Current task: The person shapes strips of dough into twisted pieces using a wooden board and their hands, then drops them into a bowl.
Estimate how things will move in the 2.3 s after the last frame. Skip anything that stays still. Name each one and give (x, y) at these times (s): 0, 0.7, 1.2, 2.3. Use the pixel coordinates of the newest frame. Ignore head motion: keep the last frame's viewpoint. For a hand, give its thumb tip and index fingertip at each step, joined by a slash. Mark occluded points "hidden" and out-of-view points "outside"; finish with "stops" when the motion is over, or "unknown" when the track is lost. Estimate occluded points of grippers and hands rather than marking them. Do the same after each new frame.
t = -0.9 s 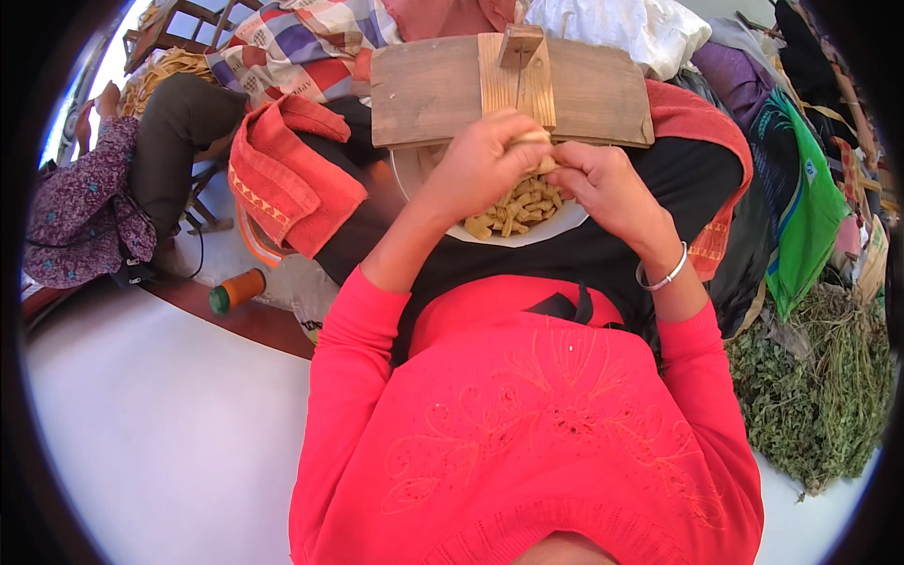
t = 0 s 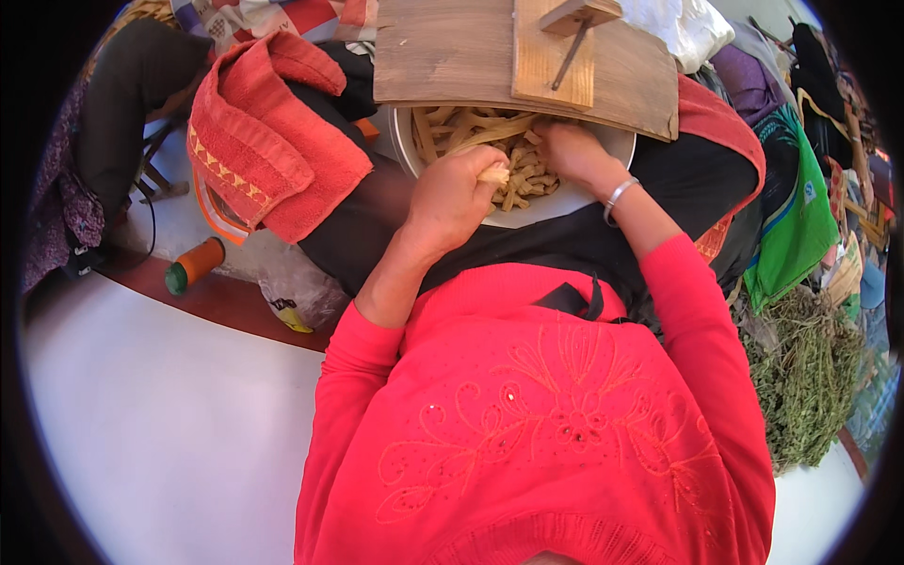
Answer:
long pale yellow dough strip: (494, 174) (526, 211) (535, 231) (715, 418)
left hand: (497, 169)/(499, 159) (516, 222)/(542, 208) (549, 231)/(547, 222) (686, 338)/(684, 295)
right hand: (540, 143)/(532, 130) (736, 543)/(740, 545) (723, 510)/(718, 511) (714, 478)/(695, 456)

